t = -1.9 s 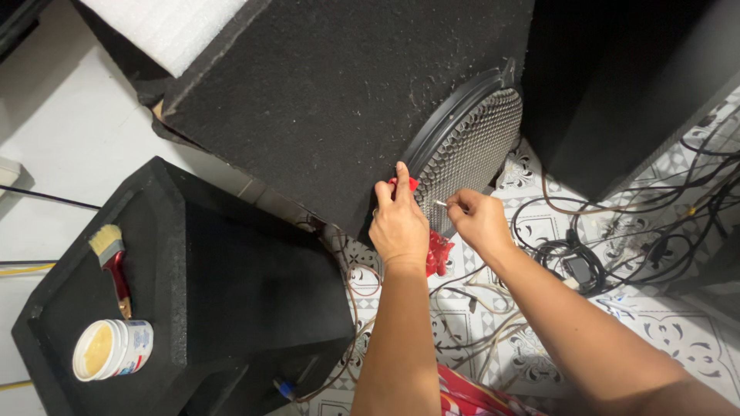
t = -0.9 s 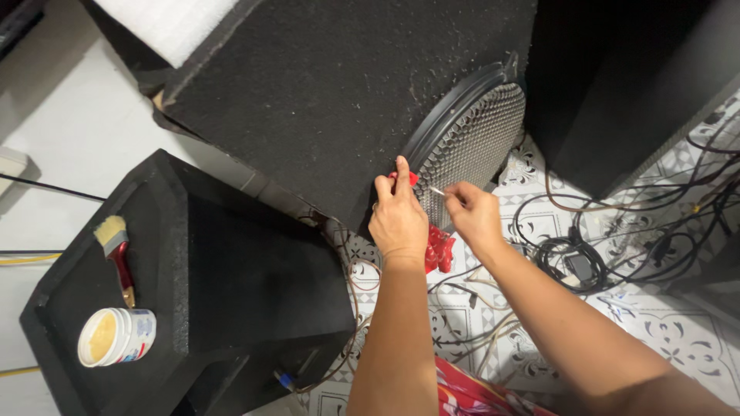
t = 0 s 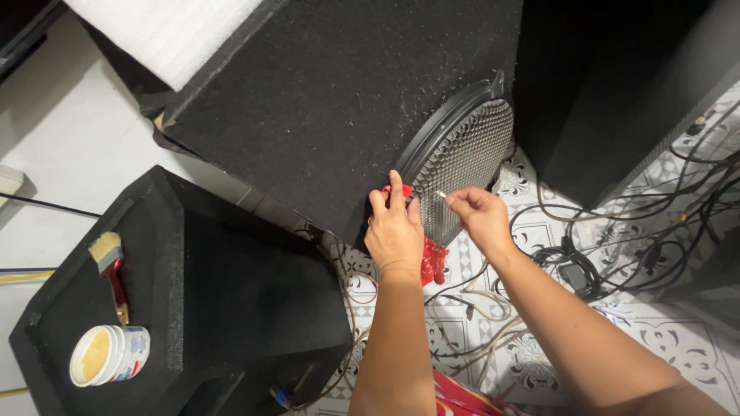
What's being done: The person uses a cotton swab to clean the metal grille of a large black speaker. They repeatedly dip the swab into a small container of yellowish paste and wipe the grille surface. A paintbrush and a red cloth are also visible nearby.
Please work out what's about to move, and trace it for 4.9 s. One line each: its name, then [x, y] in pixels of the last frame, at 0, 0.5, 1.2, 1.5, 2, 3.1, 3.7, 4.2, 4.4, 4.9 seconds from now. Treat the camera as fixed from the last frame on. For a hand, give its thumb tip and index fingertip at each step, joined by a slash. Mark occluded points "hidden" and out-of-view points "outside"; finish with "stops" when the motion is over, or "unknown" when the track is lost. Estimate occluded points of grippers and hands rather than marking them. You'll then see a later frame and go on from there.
white cotton swab: [445, 196] [446, 181] [446, 179] [450, 175] [440, 179] [454, 187] [445, 186] stops
right hand: [450, 199]/[449, 202] [449, 183]/[449, 184] [449, 178]/[447, 179] [453, 179]/[451, 180] [445, 180]/[445, 181] [461, 192]/[458, 192] [448, 182]/[448, 188] stops

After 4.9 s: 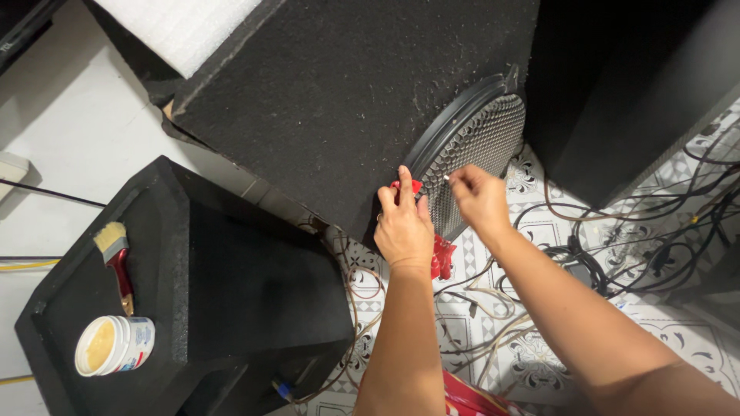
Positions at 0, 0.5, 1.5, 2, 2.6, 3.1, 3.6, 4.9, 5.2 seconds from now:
white cotton swab: [450, 179] [446, 183] [453, 189] [446, 184] [449, 192] [465, 167] [462, 168] [464, 159] [462, 162]
right hand: [454, 179]/[455, 182] [452, 183]/[451, 184] [457, 189]/[456, 193] [452, 187]/[449, 186] [458, 193]/[454, 193] [468, 168]/[468, 170] [467, 167]/[466, 169] [469, 163]/[469, 164] [470, 161]/[470, 162]

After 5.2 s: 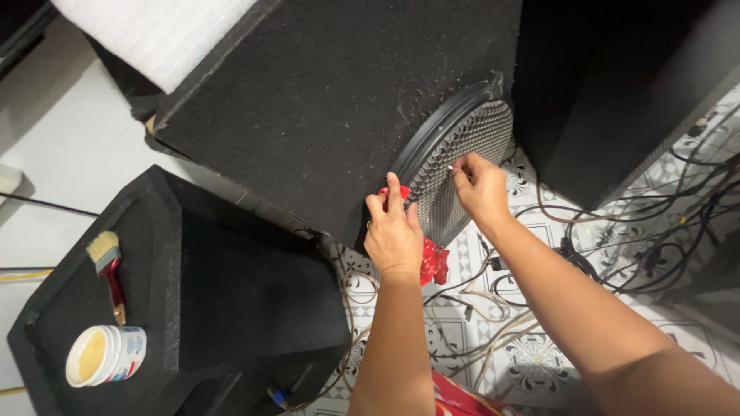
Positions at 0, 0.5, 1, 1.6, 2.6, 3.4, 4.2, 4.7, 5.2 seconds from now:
white cotton swab: [452, 169] [451, 169] [453, 170] [450, 169] [449, 171] [447, 170] [446, 172] [467, 169] [443, 171]
right hand: [460, 168]/[460, 169] [457, 168]/[457, 169] [461, 172]/[461, 175] [457, 171]/[460, 171] [454, 169]/[456, 171] [449, 170]/[452, 168] [452, 171]/[452, 173] [475, 170]/[472, 171] [445, 171]/[449, 170]

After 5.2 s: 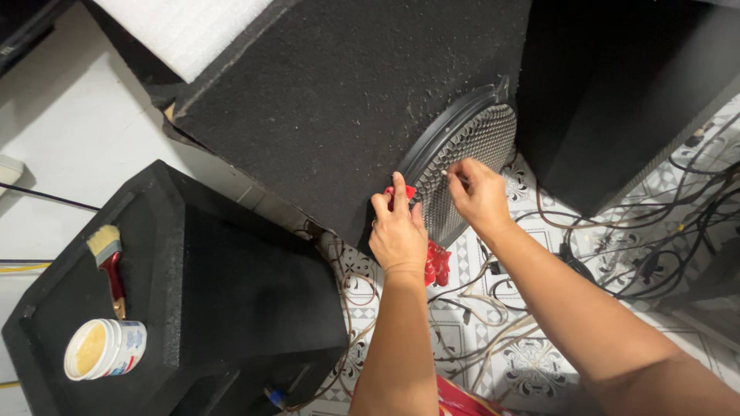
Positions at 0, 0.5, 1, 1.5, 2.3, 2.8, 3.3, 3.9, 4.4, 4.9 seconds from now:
white cotton swab: [446, 173] [446, 173] [445, 174] [450, 182] [458, 189] [453, 189] [451, 180] stops
red cloth: [436, 261] [435, 262] [434, 261] [434, 265] [432, 274] stops
right hand: [449, 173]/[452, 172] [450, 173]/[451, 174] [450, 175]/[452, 176] [455, 185]/[454, 186] [464, 189]/[462, 190] [459, 190]/[456, 184] [453, 182]/[451, 186] stops

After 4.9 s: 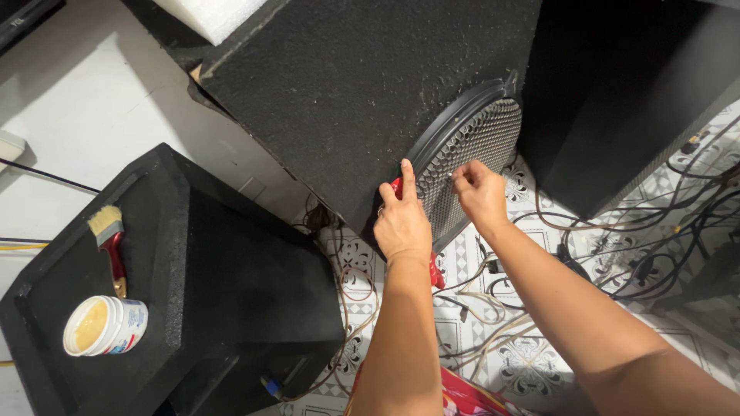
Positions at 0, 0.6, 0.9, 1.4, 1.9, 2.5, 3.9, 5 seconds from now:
white cotton swab: [452, 176] [461, 183] [447, 178] [452, 181] [465, 198] [484, 191] [454, 177] [450, 176]
right hand: [455, 176]/[454, 179] [467, 186]/[465, 186] [452, 179]/[452, 182] [462, 184]/[458, 184] [467, 189]/[462, 188] [487, 185]/[473, 193] [460, 181]/[454, 177] [452, 181]/[451, 181]

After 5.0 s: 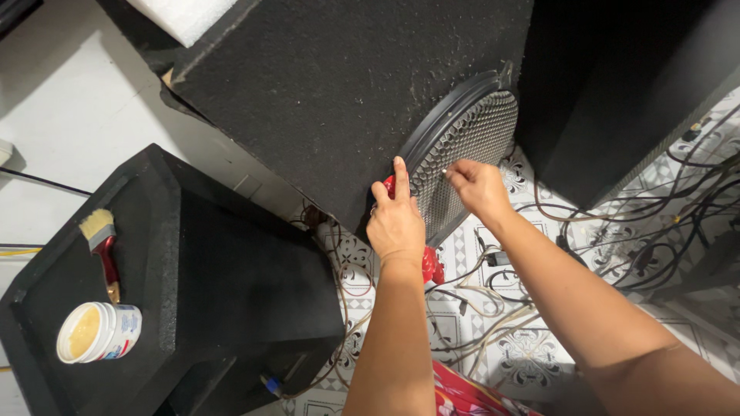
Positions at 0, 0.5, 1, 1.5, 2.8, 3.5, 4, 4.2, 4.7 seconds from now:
white cotton swab: [446, 172] [443, 175] [440, 180] [444, 190] [453, 180] [465, 178] [453, 166] [452, 168] [448, 180]
right hand: [449, 177]/[447, 177] [447, 180]/[445, 183] [445, 183]/[443, 188] [452, 193]/[447, 196] [437, 180]/[443, 181] [468, 184]/[464, 178] [456, 170]/[453, 167] [457, 167]/[456, 168] [457, 176]/[456, 178]

